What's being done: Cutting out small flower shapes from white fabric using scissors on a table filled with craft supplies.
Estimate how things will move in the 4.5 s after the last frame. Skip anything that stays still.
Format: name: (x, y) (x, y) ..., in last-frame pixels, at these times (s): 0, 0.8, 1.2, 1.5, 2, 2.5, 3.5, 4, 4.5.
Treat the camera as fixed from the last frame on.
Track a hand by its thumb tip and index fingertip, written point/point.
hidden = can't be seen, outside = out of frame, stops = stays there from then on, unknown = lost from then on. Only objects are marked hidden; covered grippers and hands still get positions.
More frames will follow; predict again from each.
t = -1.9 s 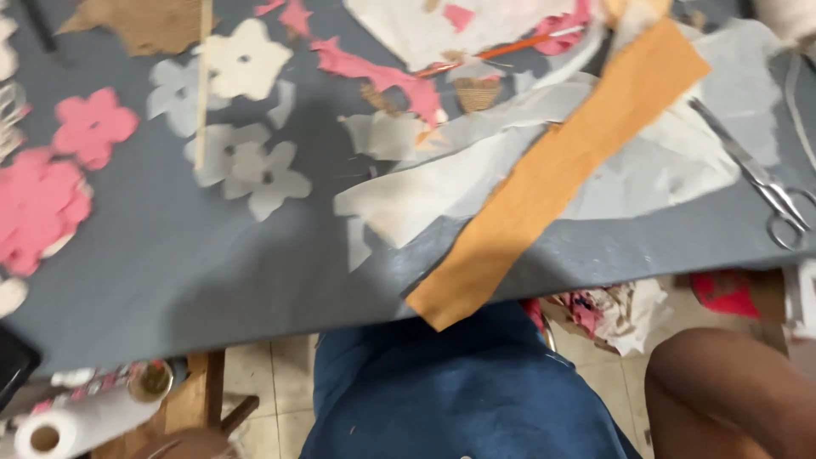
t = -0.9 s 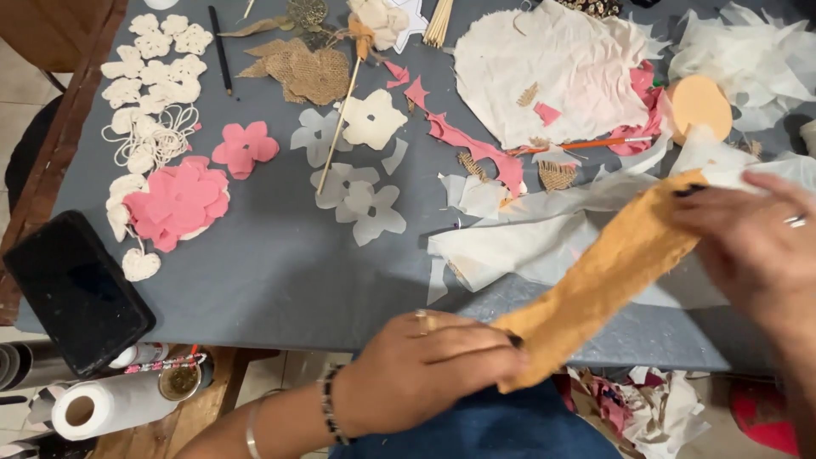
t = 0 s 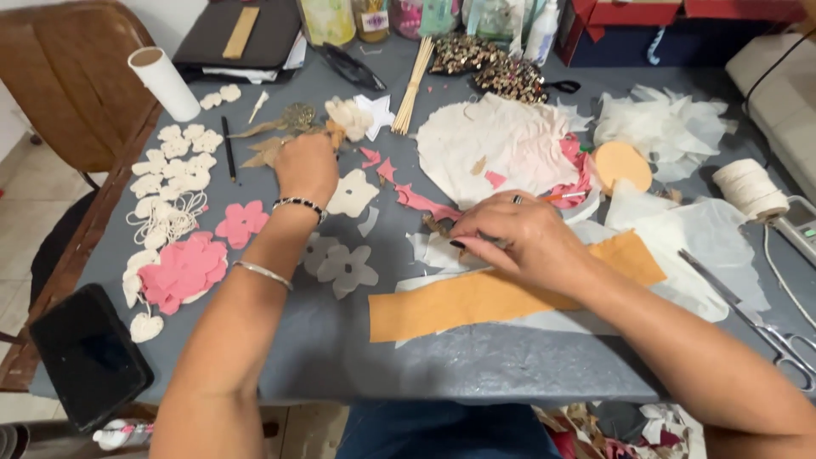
cream fabric flower on a wooden stick: (344, 124) (480, 166) (489, 188) (476, 148) (468, 122) (475, 104) (491, 123) (523, 72) (213, 192)
left hand: (329, 159)/(321, 158) (485, 156)/(478, 156) (491, 198)/(490, 188) (494, 169)/(493, 151) (499, 164)/(499, 158) (493, 150)/(488, 153) (488, 163)/(494, 159) (513, 155)/(515, 149) (272, 240)/(268, 222)
right hand: (459, 242)/(457, 239) (526, 175)/(534, 143) (528, 174)/(528, 167) (525, 179)/(523, 174) (521, 179)/(516, 174) (510, 190)/(506, 185) (508, 192)/(514, 186) (506, 207)/(512, 191) (468, 285)/(459, 277)

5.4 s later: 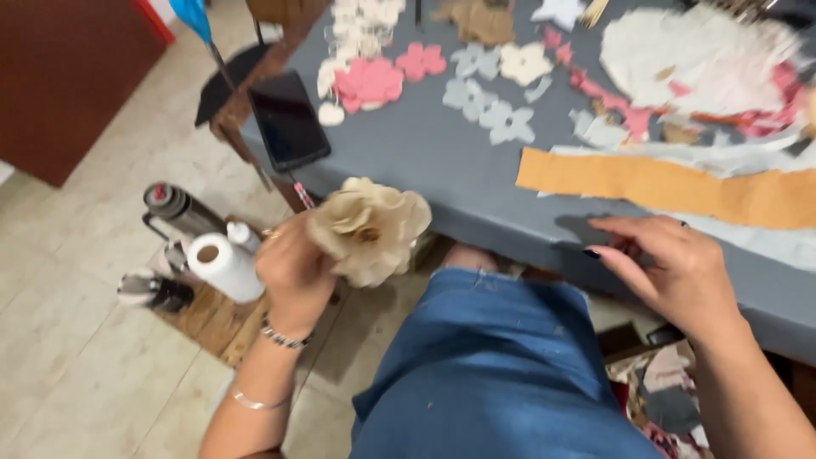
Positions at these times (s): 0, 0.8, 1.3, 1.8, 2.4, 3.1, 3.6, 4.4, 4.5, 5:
cream fabric flower on a wooden stick: (367, 235) outside outside outside outside outside outside outside outside outside
left hand: (327, 235)/(330, 232) outside outside outside outside (674, 23)/(669, 21) (730, 18)/(740, 8) (707, 2)/outside (705, 4)/(713, 1) (709, 13)/(719, 10)
right hand: (594, 256)/(596, 231) (603, 163)/(602, 154) (613, 169)/(611, 157) (616, 175)/(621, 161) (641, 158)/(644, 138) (659, 131)/(662, 112) (698, 100)/(705, 89) (693, 103)/(686, 97) (690, 107)/(686, 102) (689, 106)/(691, 103)

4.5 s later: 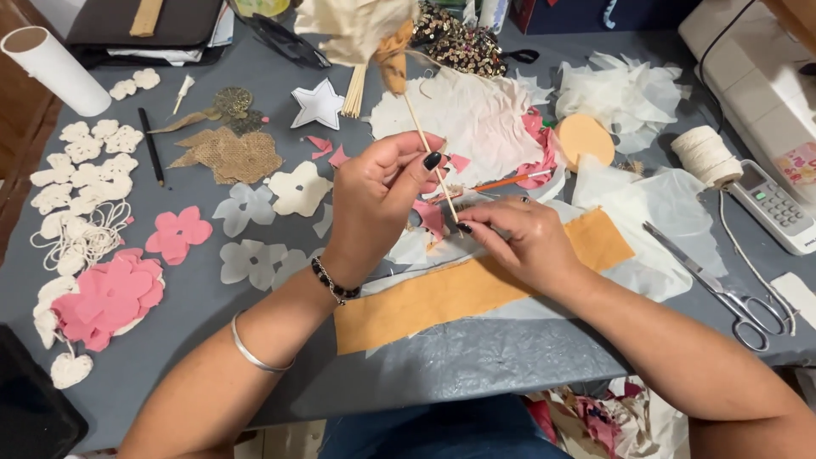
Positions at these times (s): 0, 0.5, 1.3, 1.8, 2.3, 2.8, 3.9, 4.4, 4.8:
cream fabric flower on a wooden stick: (380, 41) (403, 42) (448, 34) outside (313, 91) (314, 82) (285, 60) (310, 80) (298, 85)
left hand: (426, 157)/(434, 143) (434, 164)/(443, 150) (459, 177)/(470, 157) (286, 41)/(275, 85) (263, 70)/(275, 66) (233, 89)/(246, 87) (235, 65)/(252, 57) (236, 86)/(246, 83) (210, 64)/(217, 67)
right hand: (468, 223)/(462, 218) (466, 227)/(467, 219) (531, 196)/(526, 188) (491, 210)/(476, 211) (463, 256)/(455, 246) (462, 254)/(455, 245) (457, 263)/(447, 257) (454, 260)/(448, 251) (467, 271)/(453, 262)

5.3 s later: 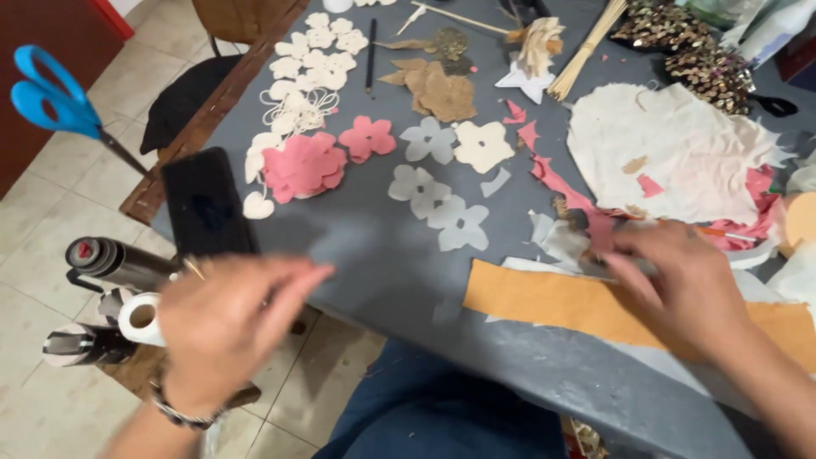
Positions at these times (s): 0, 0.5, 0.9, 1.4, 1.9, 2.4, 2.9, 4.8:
cream flower-shaped cutout: (482, 145) (469, 151) (473, 133) (711, 172) (585, 402) (425, 261) (391, 246) (406, 255)
large piece of white fabric: (663, 153) (663, 153) (663, 153) (663, 153) (663, 153) (663, 153) (663, 153) (754, 155)
left hand: (334, 272)/(318, 262) (392, 317)/(385, 283) (392, 303)/(386, 275) (489, 245)/(501, 192) (560, 373)/(571, 385) (391, 255)/(406, 237) (367, 234)/(369, 199) (740, 73)/(733, 80)
right hand: (602, 259)/(594, 243) (478, 142)/(496, 108) (492, 112)/(498, 115) (791, 150)/(804, 159) (638, 414)/(633, 407) (681, 202)/(669, 175) (766, 246)/(750, 220) outside

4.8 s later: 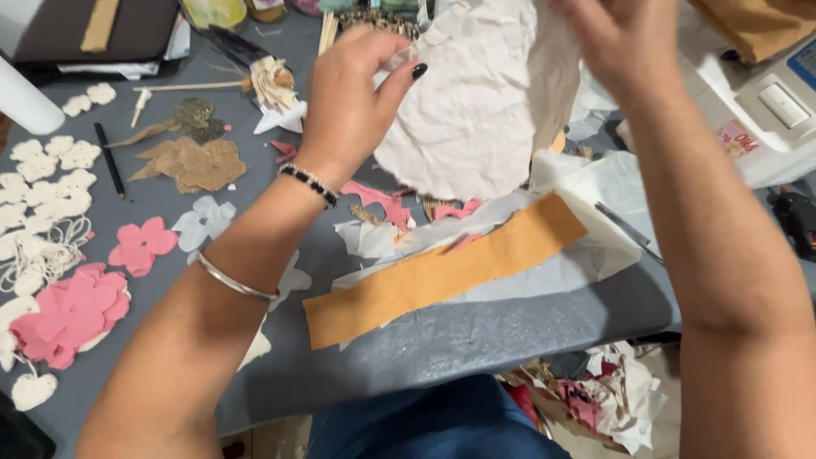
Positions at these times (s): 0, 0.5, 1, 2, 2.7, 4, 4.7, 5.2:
orange fabric strip: (449, 272) (449, 272) (449, 272) (449, 272) (449, 272) (497, 253) (524, 243) (524, 243)
cream flower-shaped cutout: (255, 344) (255, 344) (255, 344) (232, 359) (333, 176) (165, 325) (406, 395) (413, 398)
large piece of white fabric: (474, 102) (433, 133) (425, 141) (401, 164) (401, 193) (243, 238) (345, 280) (363, 312)
silver metal scissors: (629, 232) (629, 232) (629, 232) (629, 232) (629, 232) (629, 232) (629, 232) (666, 248)
left hand: (407, 55)/(408, 62) (313, 84)/(378, 101) (317, 152)/(326, 135) (218, 342)/(210, 345) (313, 171)/(298, 162) (182, 329)/(141, 273) (386, 395)/(329, 338) (394, 418)/(394, 421)
right hand: outside/(592, 14) (475, 233)/(478, 236) (560, 169)/(569, 82) (460, 138)/(458, 124) (480, 172)/(483, 159) (467, 345)/(442, 319) (441, 368)/(443, 348) (704, 281)/(695, 253)

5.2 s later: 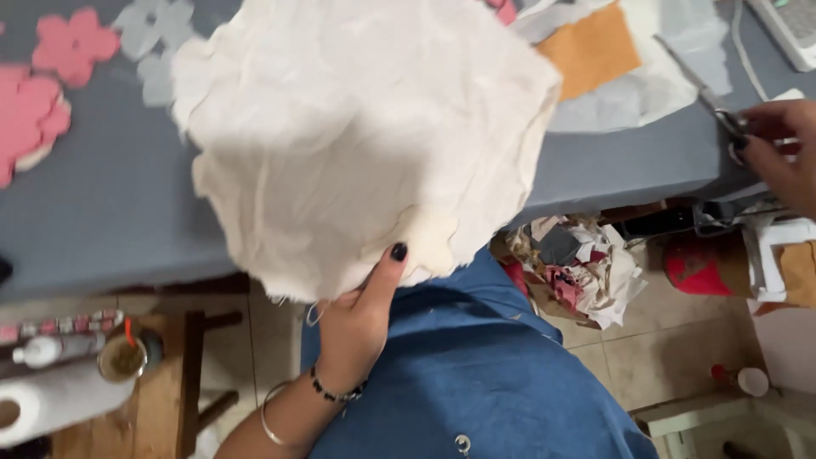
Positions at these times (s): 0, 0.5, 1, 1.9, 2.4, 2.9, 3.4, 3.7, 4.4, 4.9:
cream flower-shaped cutout: (416, 242) (396, 262) (414, 257) (411, 254) (427, 268) (423, 267) (410, 263) (404, 261) (401, 260) (402, 247)
large piece of white fabric: (363, 140) (364, 182) (382, 178) (375, 182) (381, 189) (370, 192) (358, 191) (360, 188) (359, 179) (357, 162)
silver metal scissors: (714, 102) hidden hidden (461, 297) (469, 298) (468, 297) (467, 293) (465, 293) (460, 291) (450, 273)
left hand: (396, 257)/(395, 263) (390, 273)/(371, 271) (422, 284)/(402, 252) (414, 274)/(381, 235) (422, 291)/(395, 248) (416, 290)/(396, 254) (409, 297)/(384, 255) (405, 286)/(376, 240) (399, 286)/(370, 243) (406, 267)/(390, 237)

